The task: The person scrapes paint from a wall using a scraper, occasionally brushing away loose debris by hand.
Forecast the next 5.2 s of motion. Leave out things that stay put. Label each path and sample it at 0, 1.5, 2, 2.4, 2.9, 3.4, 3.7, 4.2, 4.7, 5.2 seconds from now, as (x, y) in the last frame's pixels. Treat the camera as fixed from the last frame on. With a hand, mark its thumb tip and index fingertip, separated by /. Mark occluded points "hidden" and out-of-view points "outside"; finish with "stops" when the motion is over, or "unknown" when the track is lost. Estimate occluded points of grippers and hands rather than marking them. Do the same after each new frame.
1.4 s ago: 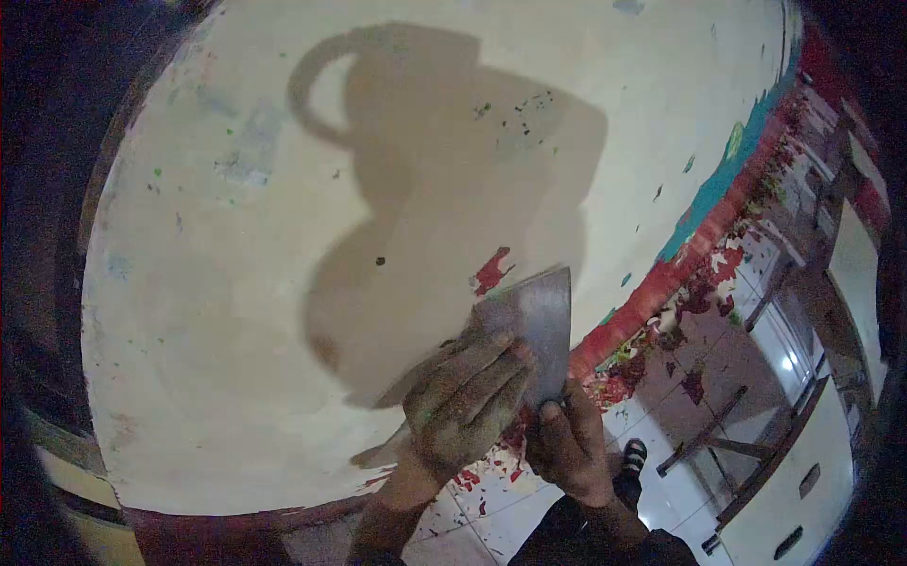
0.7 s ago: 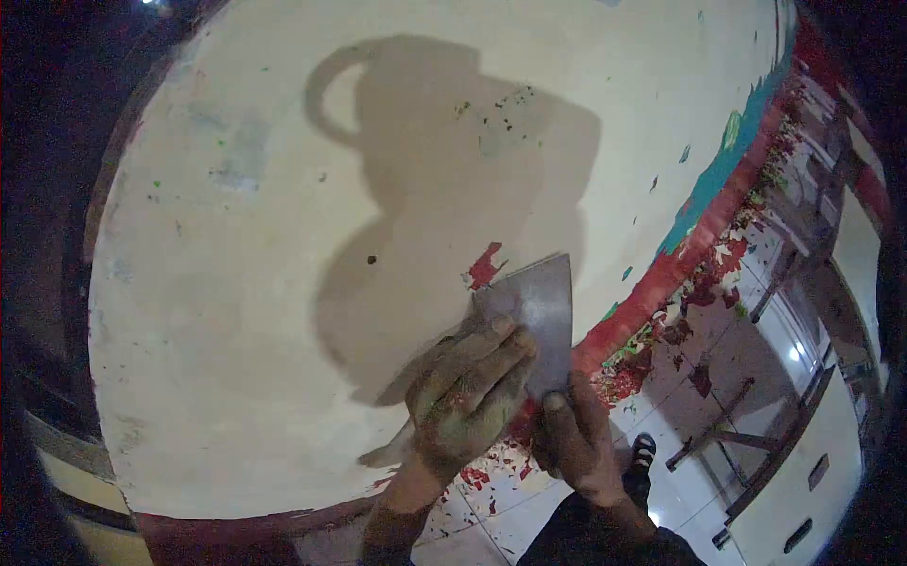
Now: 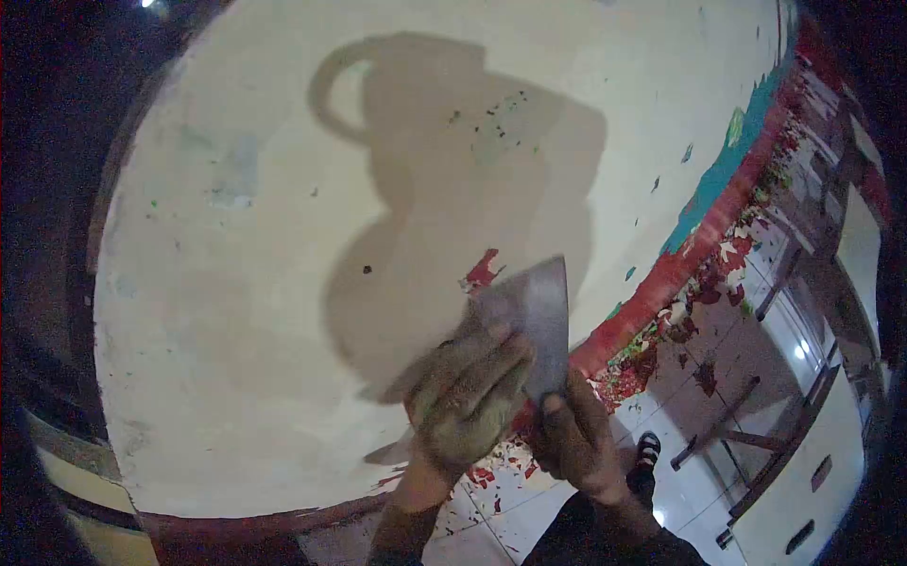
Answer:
wide metal paint scraper: (537, 330) (541, 322) (540, 317) (542, 326) (543, 327) (546, 328) (548, 313) stops
left hand: (518, 374)/(528, 356) (522, 360)/(531, 348) (527, 367)/(538, 350) (522, 366)/(533, 349) (525, 363)/(540, 346) (525, 369)/(541, 350) (525, 354)/(547, 333) (529, 350)/(541, 332) (530, 351)/(543, 331) (531, 352)/(550, 329)
right hand: (551, 401)/(538, 396) (561, 396)/(547, 383) (557, 393)/(549, 388) (559, 389)/(548, 380) (561, 387)/(553, 379) (564, 394)/(554, 385) (567, 385)/(554, 382) (563, 381)/(554, 377) (564, 380)/(558, 375) (568, 381)/(563, 383)

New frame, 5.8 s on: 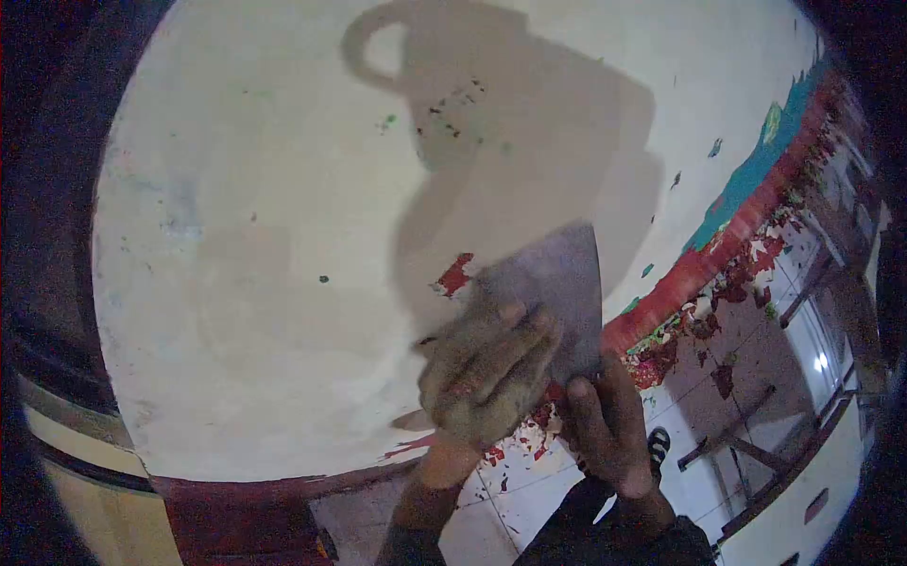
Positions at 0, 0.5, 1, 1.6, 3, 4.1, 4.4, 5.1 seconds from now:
wide metal paint scraper: (561, 306) (541, 315) (540, 311) (541, 322) (756, 399) (713, 378) (698, 351) (662, 293)
left hand: (535, 368)/(543, 345) (517, 365)/(529, 350) (516, 366)/(529, 344) (513, 369)/(522, 345) (597, 344)/(604, 302) (692, 375)/(688, 371) (678, 345)/(677, 352) (649, 292)/(650, 302)
right hand: (574, 384)/(569, 362) (556, 394)/(551, 383) (559, 386)/(554, 377) (554, 389)/(553, 378) (744, 455)/(743, 453) (725, 423)/(726, 413) (710, 392)/(705, 376) (675, 330)/(671, 323)

